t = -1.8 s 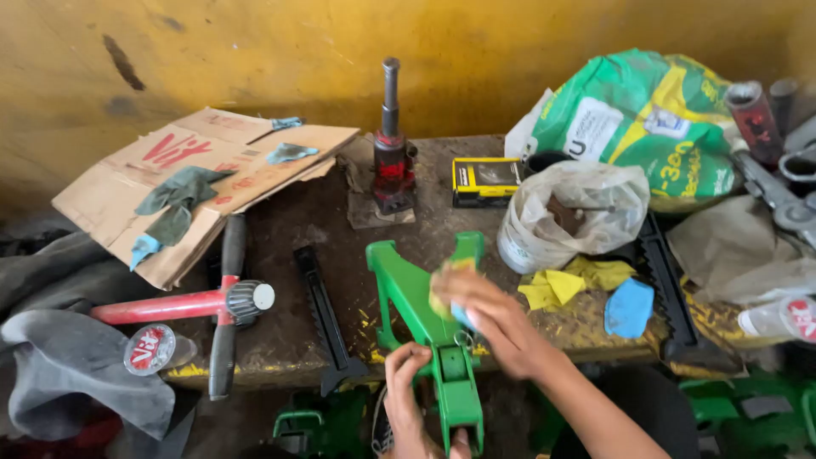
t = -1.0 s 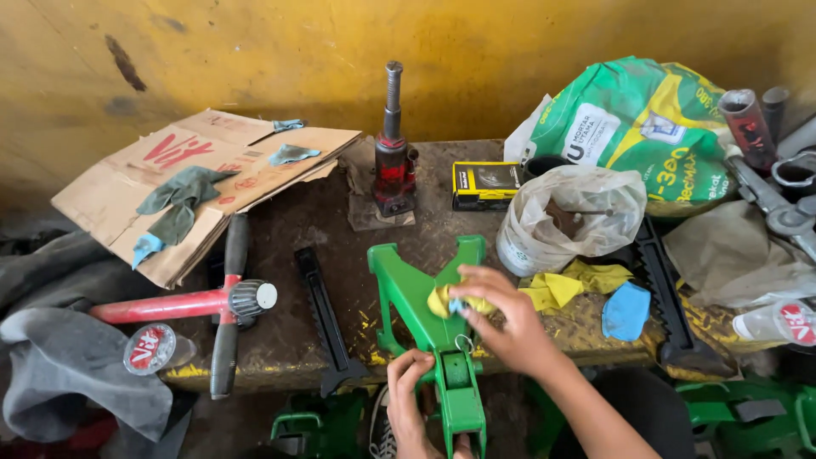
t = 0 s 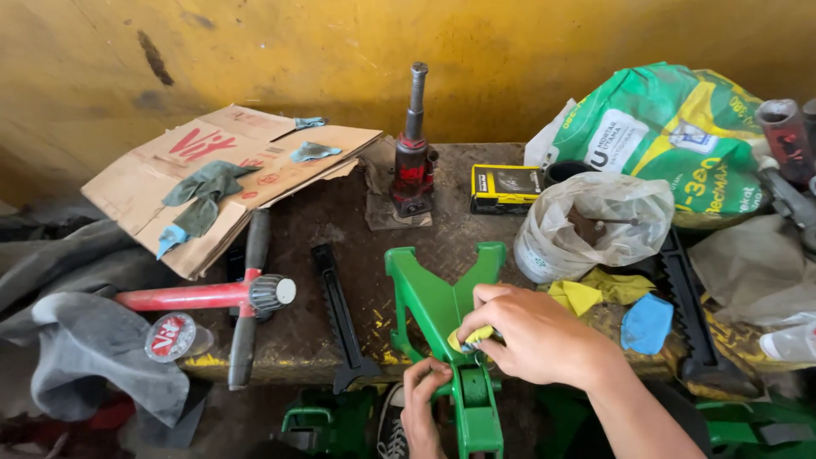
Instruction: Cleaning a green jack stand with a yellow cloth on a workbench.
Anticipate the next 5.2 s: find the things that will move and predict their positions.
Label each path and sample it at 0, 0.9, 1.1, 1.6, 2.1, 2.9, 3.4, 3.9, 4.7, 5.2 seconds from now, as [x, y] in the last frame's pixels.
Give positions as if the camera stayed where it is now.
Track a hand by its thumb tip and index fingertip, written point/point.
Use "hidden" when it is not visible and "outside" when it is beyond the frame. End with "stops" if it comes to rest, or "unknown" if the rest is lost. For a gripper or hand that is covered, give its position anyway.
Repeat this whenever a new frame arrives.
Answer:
green jack stand: [454, 338] [458, 336] [453, 335] [452, 335] [459, 334] [459, 334] [458, 327] [456, 328] [456, 293] [457, 287]
crumpled yellow and blue cloth: [469, 337] [494, 255] [478, 315] [489, 269] [483, 281] [501, 274] hidden hidden [476, 375] [518, 342]
left hand: [486, 424]/[443, 368] [487, 423]/[443, 363] [483, 417]/[438, 366] [471, 430]/[438, 363] [485, 422]/[442, 362] [477, 429]/[441, 353] [474, 423]/[440, 345] [474, 424]/[439, 346] [458, 278]/[428, 245] [451, 247]/[427, 229]
right hand: [480, 344]/[456, 335] [492, 264]/[485, 251] [482, 319]/[470, 301] [492, 280]/[481, 269] [484, 288]/[473, 276] [500, 305]/[505, 275] unknown

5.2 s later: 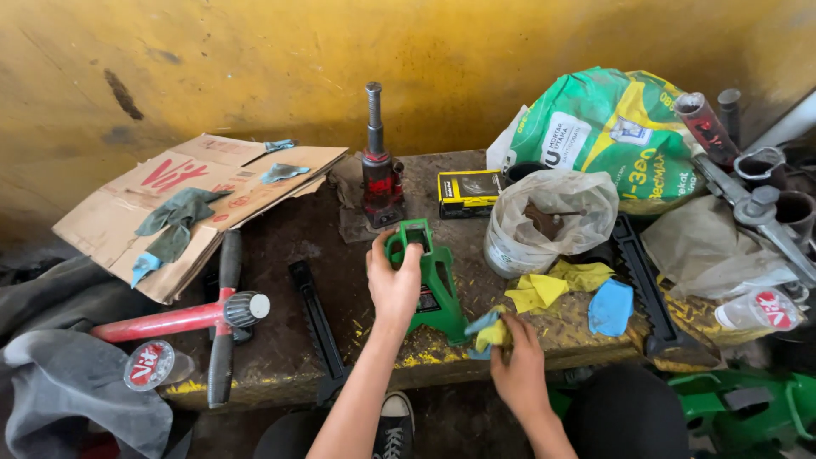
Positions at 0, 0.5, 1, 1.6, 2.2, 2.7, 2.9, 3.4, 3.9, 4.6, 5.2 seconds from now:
crumpled yellow and blue cloth: [488, 331] [483, 316] [483, 316] [483, 316] [483, 316] [483, 316] [481, 323] [434, 274] [435, 283] [448, 321] [454, 238]
right hand: [494, 345]/[503, 313] [564, 408]/[486, 398] [540, 387]/[471, 414] [471, 367]/[389, 378] [431, 419]/[408, 407] [429, 397]/[421, 338] [484, 336]/[490, 294] [453, 289]/[455, 268] [437, 301]/[441, 278] [457, 340]/[467, 304] [442, 242]/[420, 252]

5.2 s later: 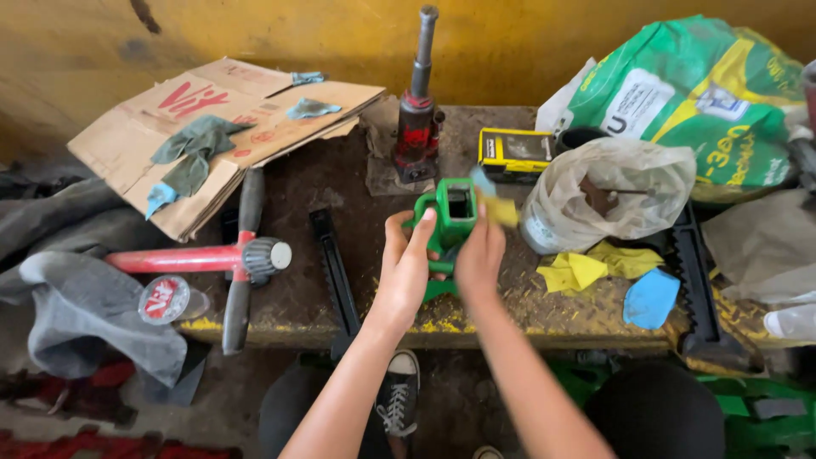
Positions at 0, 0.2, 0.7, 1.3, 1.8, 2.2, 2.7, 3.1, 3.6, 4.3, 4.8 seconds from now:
green jack stand: [446, 240] [448, 237] [444, 259] [435, 260] [446, 235] [445, 241] stops
crumpled yellow and blue cloth: [495, 204] [485, 248] [404, 182] [371, 225] [383, 238] [394, 252] [430, 248] [408, 223] [417, 226] [430, 230] [400, 254]
left hand: [429, 215]/[422, 215] [431, 215]/[424, 216] [406, 208]/[421, 210] [387, 209]/[374, 205] [372, 236]/[416, 220] [413, 239]/[437, 234] [399, 223]/[426, 225] [378, 201]/[392, 224] [422, 208]/[433, 209] [441, 287]/[436, 258] [459, 296]/[401, 256]
right hand: [479, 206]/[451, 215] [480, 241]/[479, 221] [407, 193]/[419, 190] [386, 214]/[414, 225] [403, 245]/[403, 229] [421, 302]/[392, 229] [450, 283]/[459, 257] [440, 267]/[439, 252] [447, 265]/[436, 248] [449, 259]/[436, 244] [446, 259]/[434, 241]

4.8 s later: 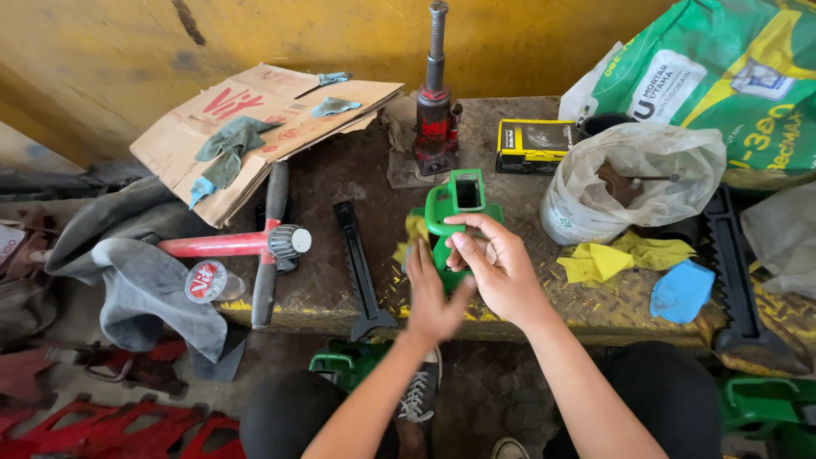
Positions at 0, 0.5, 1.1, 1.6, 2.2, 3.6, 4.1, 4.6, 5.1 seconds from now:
crumpled yellow and blue cloth: [413, 237] [412, 252] [435, 249] [467, 277] hidden [450, 278] [488, 312] [475, 313] [485, 320]
left hand: [474, 282]/[418, 243] [448, 258]/[418, 247] [501, 314]/[489, 259] [490, 313]/[489, 298] [498, 315]/[506, 294] [492, 287]/[430, 253] [496, 322]/[509, 308] [487, 268]/[492, 236] [500, 337]/[495, 277]

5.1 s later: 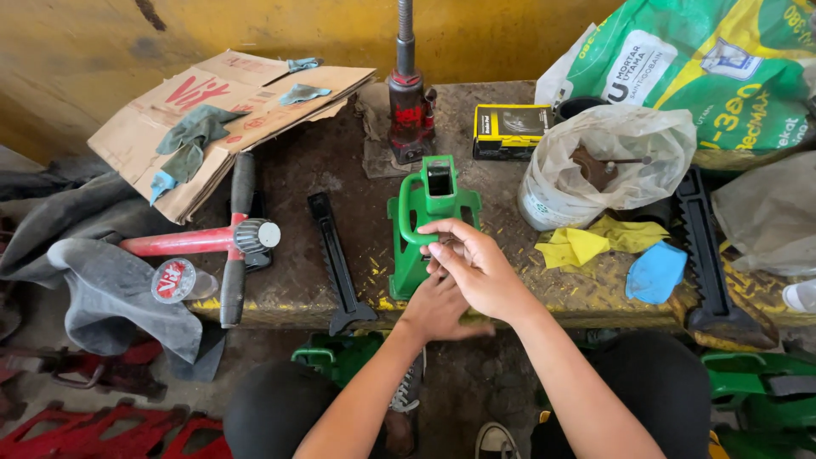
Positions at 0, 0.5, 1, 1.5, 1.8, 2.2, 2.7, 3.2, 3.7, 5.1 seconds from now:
green jack stand: [431, 219] [426, 222] [432, 225] [430, 224] [434, 224] [431, 228] [448, 217] [448, 217] [465, 228] [425, 302]
crumpled yellow and blue cloth: [469, 316] [476, 310] [387, 215] [419, 207] [394, 190] [369, 204] [430, 228] [540, 200] [534, 197] [506, 201]
left hand: [485, 332]/[478, 273] [460, 325]/[478, 300] [378, 218]/[362, 206] [424, 189]/[439, 190] [396, 187]/[410, 190] [360, 193]/[378, 185] [397, 212]/[422, 201] [462, 189]/[414, 150] [464, 238]/[437, 201] [495, 388]/[461, 351]
right hand: [433, 250]/[420, 235] [433, 250]/[421, 236] [433, 251]/[420, 236] [433, 254]/[420, 242] [425, 271]/[422, 252] [427, 268]/[432, 258] [440, 251]/[436, 212] [560, 197]/[529, 192] [533, 191]/[533, 176] [509, 175]/[498, 187]

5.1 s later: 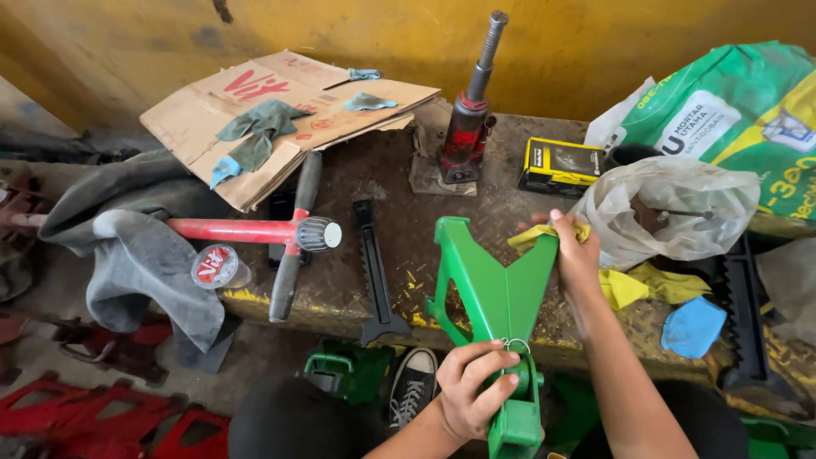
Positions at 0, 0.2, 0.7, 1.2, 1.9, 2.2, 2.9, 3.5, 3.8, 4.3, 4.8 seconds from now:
green jack stand: [502, 319] [500, 316] [501, 318] [500, 312] [500, 318] [501, 323] [509, 317] [501, 325] [504, 319] [512, 312] [532, 308]
crumpled yellow and blue cloth: [551, 233] [546, 233] [569, 229] [433, 237] [457, 224] [460, 217] [467, 205] [465, 206] [464, 206] [556, 230] [565, 238]
left hand: [541, 414]/[513, 373] [543, 415]/[510, 371] [543, 422]/[506, 367] [538, 419]/[502, 361] [540, 414]/[504, 359] [543, 408]/[508, 352] [550, 400]/[510, 338] [538, 416]/[502, 359] [540, 421]/[503, 358] [541, 417]/[505, 352] [532, 393]/[501, 344]
right hand: [558, 210]/[543, 220] [552, 215]/[545, 227] [551, 209]/[566, 235] [428, 204]/[439, 198] [437, 219]/[445, 219] [456, 280]/[437, 264] [447, 206]/[439, 204] [422, 261]/[427, 255] [485, 209]/[458, 184] [568, 227]/[559, 212] [545, 227]/[548, 238]

